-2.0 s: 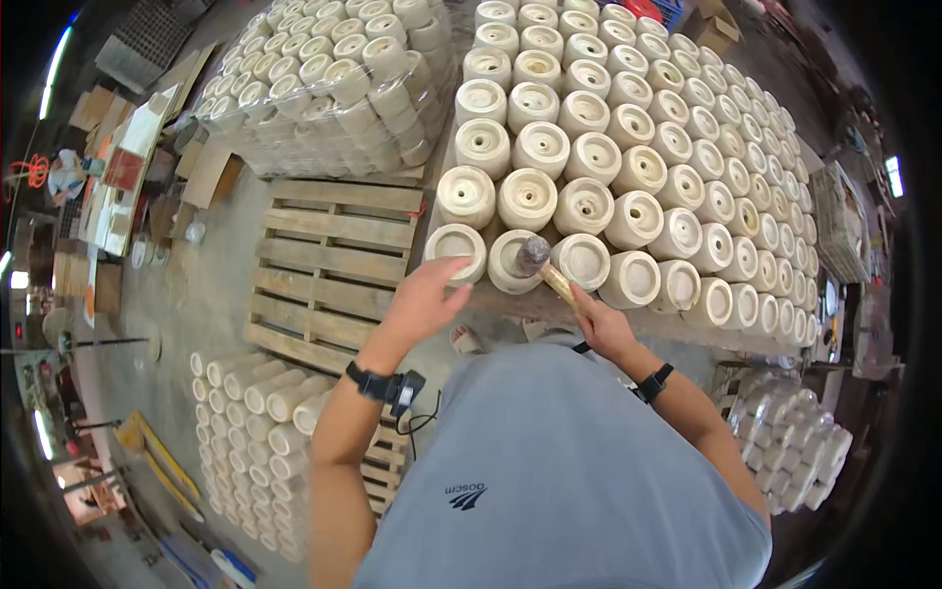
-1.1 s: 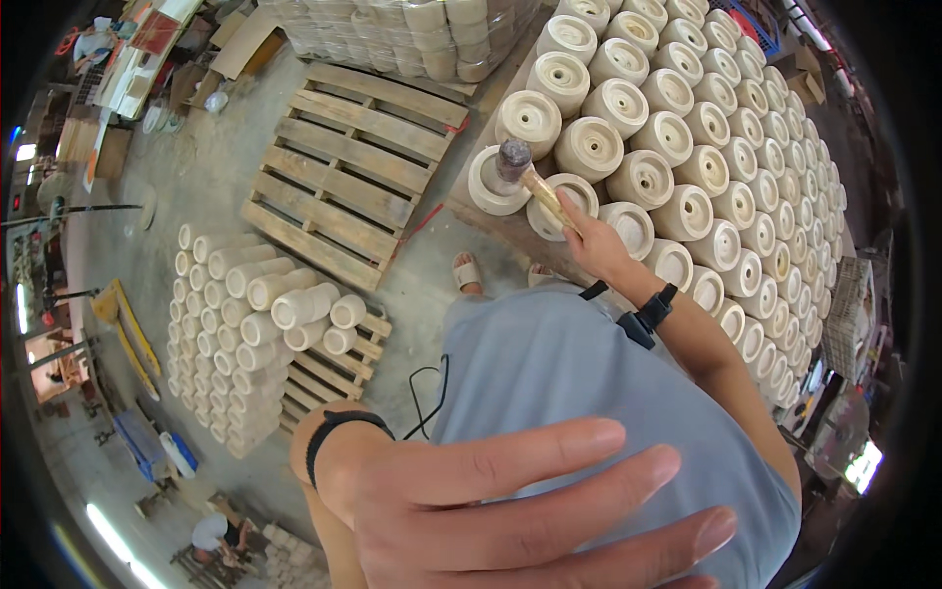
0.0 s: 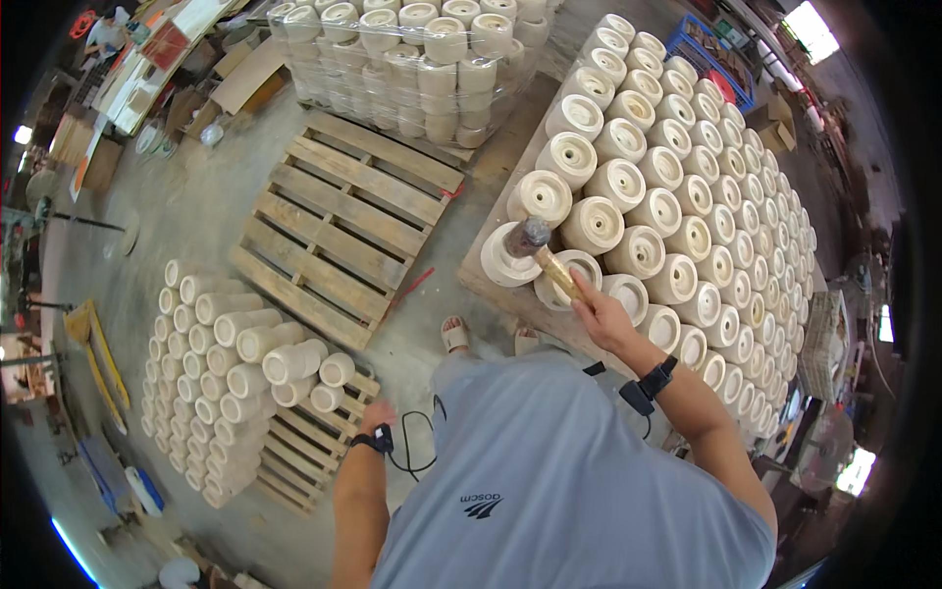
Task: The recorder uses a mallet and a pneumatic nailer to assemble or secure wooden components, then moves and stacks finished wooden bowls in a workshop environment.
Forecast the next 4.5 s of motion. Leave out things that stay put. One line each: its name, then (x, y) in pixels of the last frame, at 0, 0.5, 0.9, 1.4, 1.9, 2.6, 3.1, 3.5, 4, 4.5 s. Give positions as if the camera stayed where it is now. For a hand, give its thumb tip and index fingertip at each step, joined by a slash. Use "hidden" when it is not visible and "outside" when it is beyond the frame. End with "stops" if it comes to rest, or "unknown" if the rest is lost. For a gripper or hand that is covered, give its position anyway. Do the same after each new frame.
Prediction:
wooden-handled mallet: (545, 256) (556, 255) (551, 258) (548, 253) (542, 263) (541, 262) (536, 279) (538, 281) (539, 267) (556, 285)
left hand: (394, 419)/(387, 416) (386, 368)/(391, 375) (383, 377)/(388, 385) (385, 376)/(389, 380) (386, 388)/(384, 388) (390, 384)/(392, 382) (386, 380)/(391, 377) (387, 379)/(389, 375) (394, 389)/(390, 381) (397, 384)/(399, 383)
right hand: (577, 309)/(575, 274) (577, 307)/(584, 269) (570, 314)/(578, 278) (565, 311)/(573, 276) (560, 314)/(567, 281) (562, 316)/(570, 282) (560, 326)/(566, 295) (557, 329)/(565, 298) (561, 319)/(568, 288) (574, 334)/(578, 311)

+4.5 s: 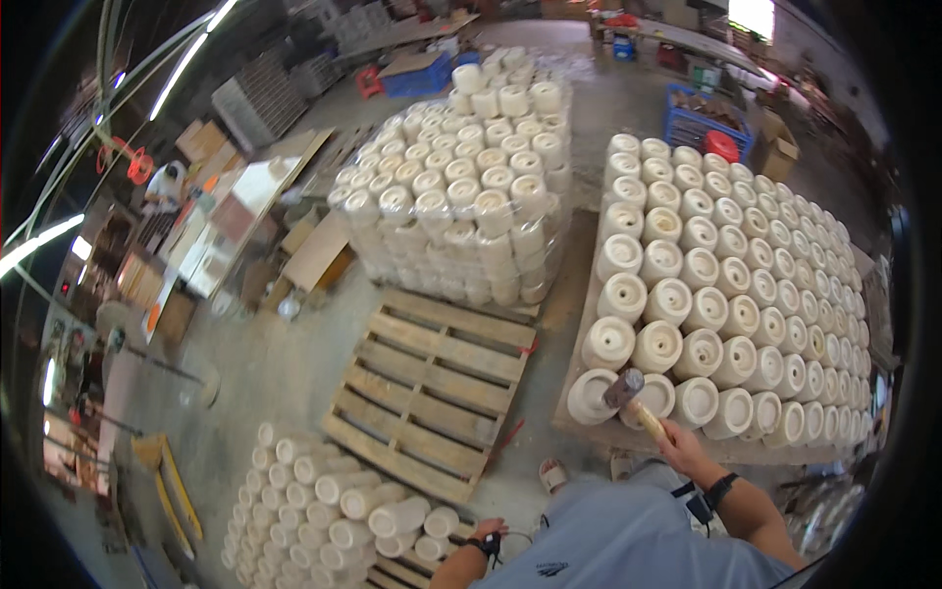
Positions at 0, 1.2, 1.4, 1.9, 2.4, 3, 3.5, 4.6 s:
wooden-handled mallet: (637, 405) (755, 568) (759, 569) hidden (873, 398) (868, 383) stops
olive-green pneumatic nailer: hidden (859, 432) (859, 432) (859, 432) (859, 432) (857, 423) (851, 427) (872, 409)
left hand: (506, 522)/(507, 522) (723, 495)/(717, 495) (753, 494)/(748, 491) (818, 465)/(811, 467) (825, 448)/(819, 450) (799, 503)/(789, 506) (752, 550)/(747, 546) (764, 534)/(757, 536)
right hand: (660, 440)/(660, 420) outside/(735, 587) outside unknown

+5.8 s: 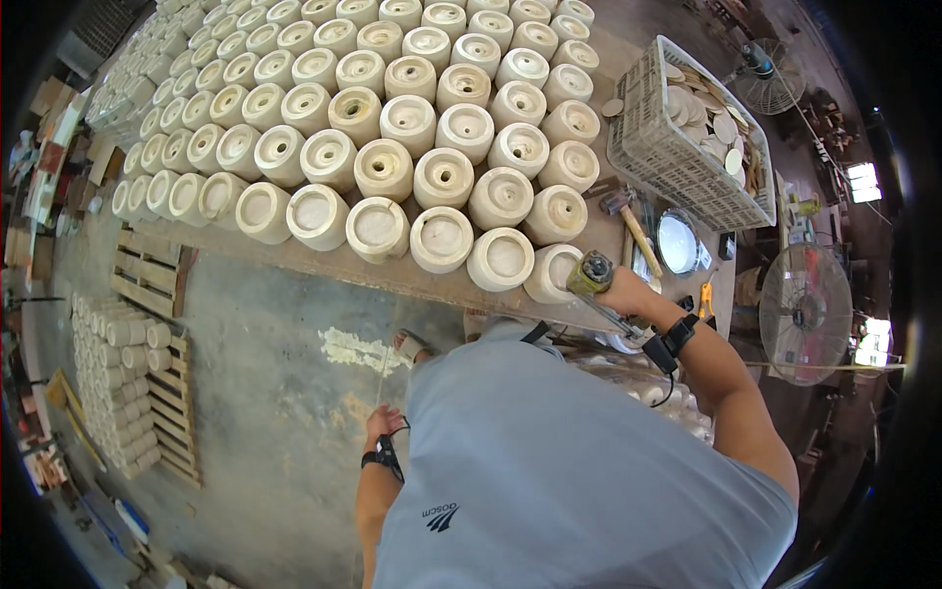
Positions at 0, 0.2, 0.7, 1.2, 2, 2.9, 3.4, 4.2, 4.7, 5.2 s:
olive-green pneumatic nailer: (595, 281) (586, 281) (585, 281) (531, 229) (529, 263) (455, 212) (456, 233) (379, 196) (366, 225) (311, 181)
left hand: (383, 406)/(389, 404) (389, 413)/(396, 411) (398, 411)/(404, 410) (393, 417)/(400, 415) (400, 425)/(409, 426) (394, 435)/(401, 433) (369, 425)/(378, 423) (345, 419)/(354, 416) (292, 399)/(300, 397) (296, 399)/(304, 399)
right hand: (598, 297)/(607, 295) (595, 299)/(605, 291) (598, 294)/(602, 285) (538, 244)/(548, 232) (535, 278)/(541, 260) (461, 222)/(486, 225) (468, 248)/(487, 247) (388, 212)/(412, 210) (373, 242)/(389, 232) (328, 198)/(343, 197)

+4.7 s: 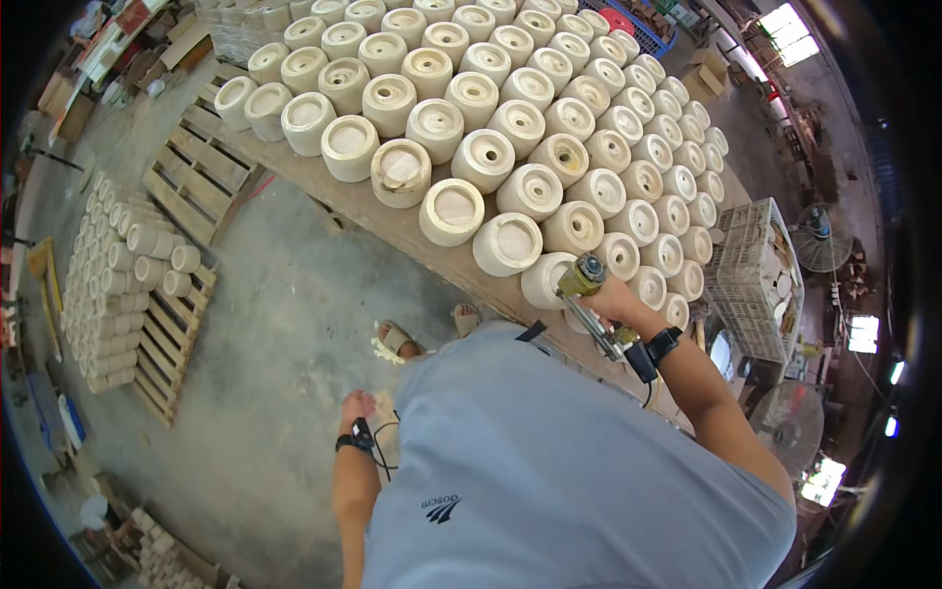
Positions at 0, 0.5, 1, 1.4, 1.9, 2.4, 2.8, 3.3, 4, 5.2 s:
olive-green pneumatic nailer: (586, 286) (556, 223) (550, 230) (537, 244) (485, 184) (480, 199) (475, 219) (438, 144) (415, 174) (350, 143)
left hand: (356, 391)/(361, 389) (361, 391)/(366, 392) (357, 397)/(362, 394) (308, 357)/(314, 354) (332, 261)/(332, 243) (310, 186)/(314, 157) (341, 160)/(344, 127) (302, 140)/(313, 97) unknown
right hand: (577, 299)/(582, 292) (551, 241)/(560, 246) (546, 246)/(553, 248) (534, 262)/(546, 263) (476, 200)/(495, 212) (480, 219)/(498, 222) (474, 235)/(489, 243) (422, 157)/(442, 174) (398, 185)/(421, 196) (336, 156)/(362, 166)

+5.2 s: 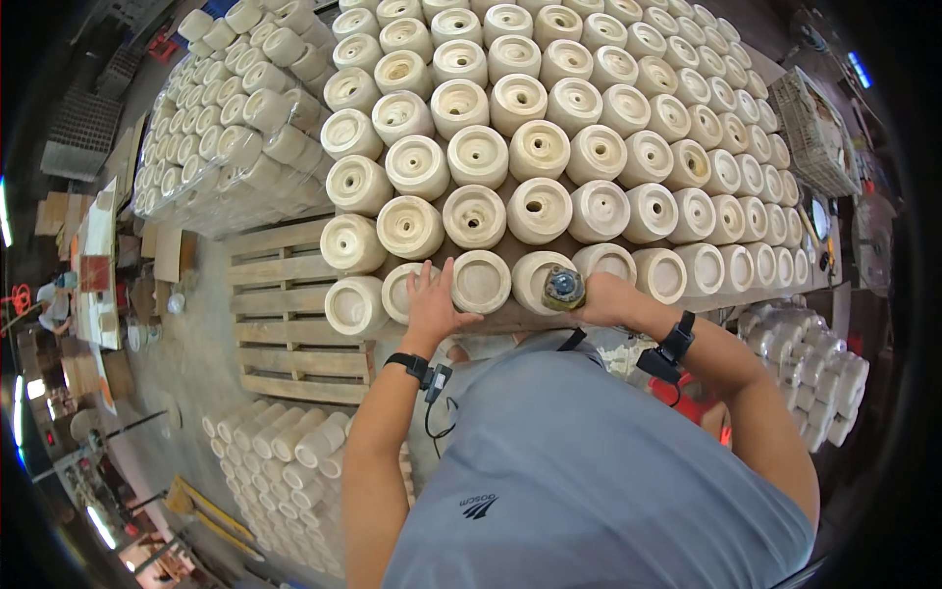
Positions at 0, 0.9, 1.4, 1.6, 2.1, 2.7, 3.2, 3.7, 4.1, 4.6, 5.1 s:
olive-green pneumatic nailer: (564, 290) (493, 262) (500, 285) (496, 284) (413, 269) (419, 301) (366, 286) (343, 282) (340, 295) (333, 310) (475, 345)
right hand: (572, 316)/(591, 304) (491, 284)/(511, 272) (500, 309)/(526, 304) (493, 306)/(521, 302) (419, 293)/(443, 281) (429, 327)/(449, 308) (371, 307)/(393, 290) (354, 300)/(375, 286) (350, 311)/(374, 301) (347, 330)/(376, 322) (470, 372)/(490, 346)

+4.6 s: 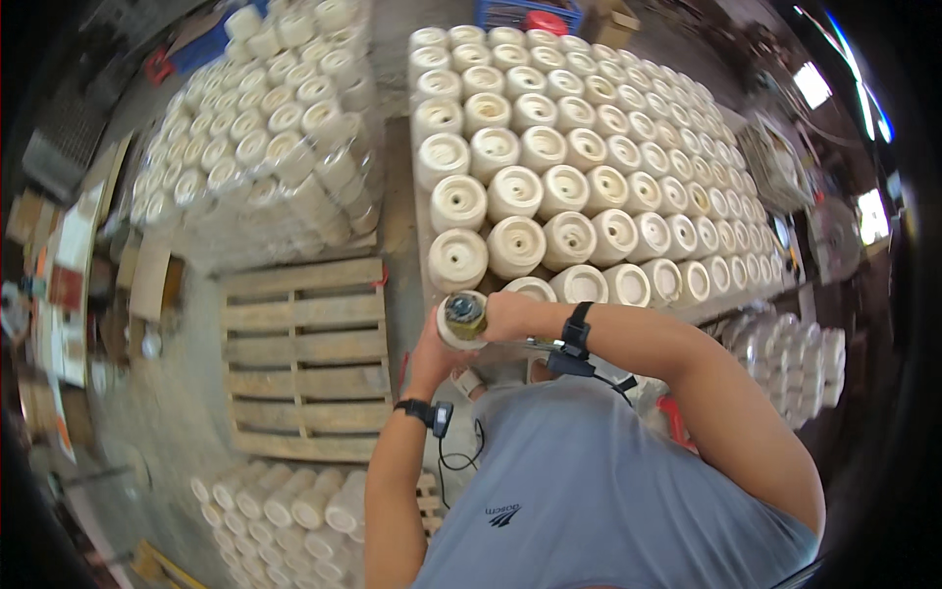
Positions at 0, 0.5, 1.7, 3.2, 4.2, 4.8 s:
olive-green pneumatic nailer: (467, 317) (619, 327) (740, 410) (770, 259) stops
pair of pale wooden bowls: (730, 274) (730, 274) (730, 274) (726, 277) (737, 306) (724, 393)
pair of pale wooden bowls: (768, 269) (768, 269) (768, 269) (768, 269) (764, 271) (763, 293)
left hand: (479, 353)/(455, 309) (463, 375)/(434, 352) (727, 330)/(723, 323) (737, 277)/(724, 272) (745, 302)/(734, 303) (732, 389)/(721, 393)
right hand: (479, 338)/(504, 329) (614, 353)/(616, 334) (734, 419)/(729, 424) (768, 273)/(771, 261) (760, 275)/(759, 273) (760, 290)/(759, 287)

